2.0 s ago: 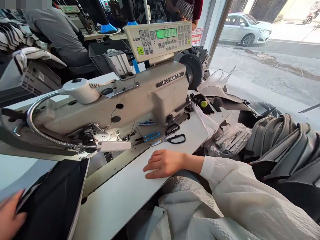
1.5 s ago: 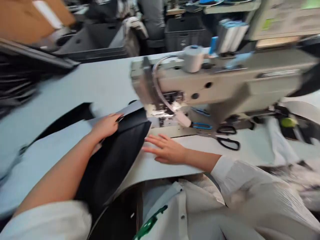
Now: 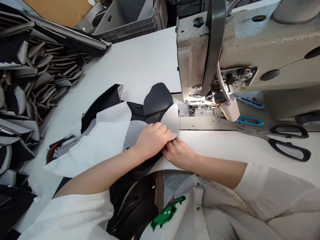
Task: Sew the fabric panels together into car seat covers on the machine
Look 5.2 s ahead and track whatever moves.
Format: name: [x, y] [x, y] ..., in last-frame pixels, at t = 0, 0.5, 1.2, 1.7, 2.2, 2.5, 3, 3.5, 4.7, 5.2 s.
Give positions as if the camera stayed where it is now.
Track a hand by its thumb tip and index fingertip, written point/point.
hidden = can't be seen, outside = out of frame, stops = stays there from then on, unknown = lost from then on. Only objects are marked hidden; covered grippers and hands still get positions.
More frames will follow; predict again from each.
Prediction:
black and grey seat cover with orange stripe: [130, 143] [138, 144] [141, 142] [145, 140] [145, 142] [144, 142] [146, 131] [150, 139] [158, 146] [146, 153]
left hand: [163, 132]/[164, 132] [179, 132]/[182, 119] [185, 138]/[191, 116] [188, 134]/[194, 113] [186, 136]/[192, 119] [186, 137]/[192, 122] [185, 122]/[189, 109] [186, 132]/[190, 126] [169, 111]/[166, 116] [148, 119]/[150, 105]
right hand: [167, 147]/[165, 145] [185, 147]/[180, 143] [191, 150]/[185, 145] [195, 147]/[187, 143] [192, 153]/[186, 149] [192, 154]/[185, 149] [191, 143]/[184, 135] [190, 152]/[184, 148] unknown

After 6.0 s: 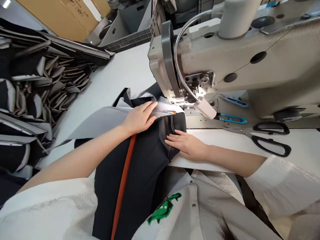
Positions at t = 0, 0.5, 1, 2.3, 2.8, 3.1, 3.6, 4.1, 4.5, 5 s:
black and grey seat cover with orange stripe: [138, 143] [141, 145] [141, 156] [142, 147] [143, 145] [143, 147] [141, 145] [141, 146] [141, 145] [140, 148]
left hand: [154, 115]/[156, 104] [173, 143]/[178, 134] [176, 145]/[181, 129] [178, 122]/[183, 112] [177, 124]/[180, 116] [178, 123]/[183, 113] [177, 119]/[182, 115] [178, 119]/[183, 115] [179, 115]/[182, 116] [179, 115]/[182, 117]
right hand: [178, 148]/[165, 142] [175, 151]/[173, 146] [178, 156]/[175, 149] [182, 130]/[178, 127] [183, 132]/[179, 128] [182, 132]/[178, 128] [182, 132]/[176, 128] [181, 133]/[175, 128] [181, 133]/[175, 123] [180, 134]/[176, 123]

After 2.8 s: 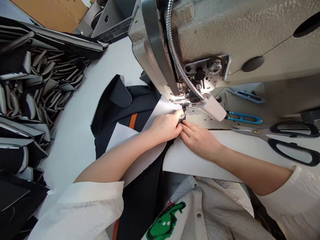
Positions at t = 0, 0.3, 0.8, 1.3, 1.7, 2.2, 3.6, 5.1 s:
black and grey seat cover with orange stripe: [139, 150] [139, 153] [137, 150] [136, 152] [137, 150] [136, 153] [143, 146] [148, 152]
left hand: [178, 124]/[181, 115] [179, 124]/[184, 112] [177, 119]/[184, 114] [178, 119]/[184, 114] [179, 114]/[184, 115] [179, 115]/[183, 116] [138, 100]/[139, 99] [176, 123]/[177, 126]
right hand: [184, 134]/[180, 129] [184, 135]/[179, 129] [183, 135]/[177, 129] [182, 135]/[175, 130] [182, 136]/[175, 123] [182, 136]/[176, 124] [213, 202]/[214, 189] [180, 158]/[168, 140]

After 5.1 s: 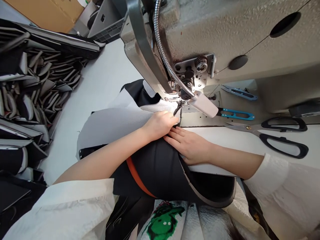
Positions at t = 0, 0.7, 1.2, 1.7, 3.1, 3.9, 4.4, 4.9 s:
black and grey seat cover with orange stripe: [145, 150] [145, 153] [151, 149] [145, 150] [156, 150] [158, 147] [156, 143] [158, 147]
left hand: [172, 121]/[173, 124] [175, 122]/[176, 123] [175, 113]/[177, 114] [158, 120]/[166, 119] [170, 121]/[176, 115] [170, 114]/[177, 116] [169, 112]/[176, 111] [171, 119]/[177, 116]
right hand: [176, 155]/[164, 138] [177, 139]/[170, 131] [181, 129]/[173, 122] unknown

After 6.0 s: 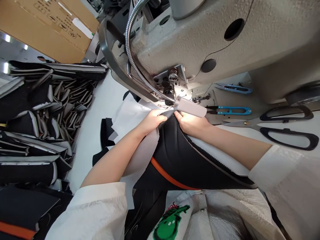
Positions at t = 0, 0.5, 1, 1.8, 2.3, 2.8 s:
blue thread snips: [230, 111] [230, 111] [218, 112] [186, 125] [186, 124] hidden
left hand: [167, 119]/[170, 119] [168, 121]/[178, 115] [166, 117]/[176, 116] [167, 118]/[179, 113] stops

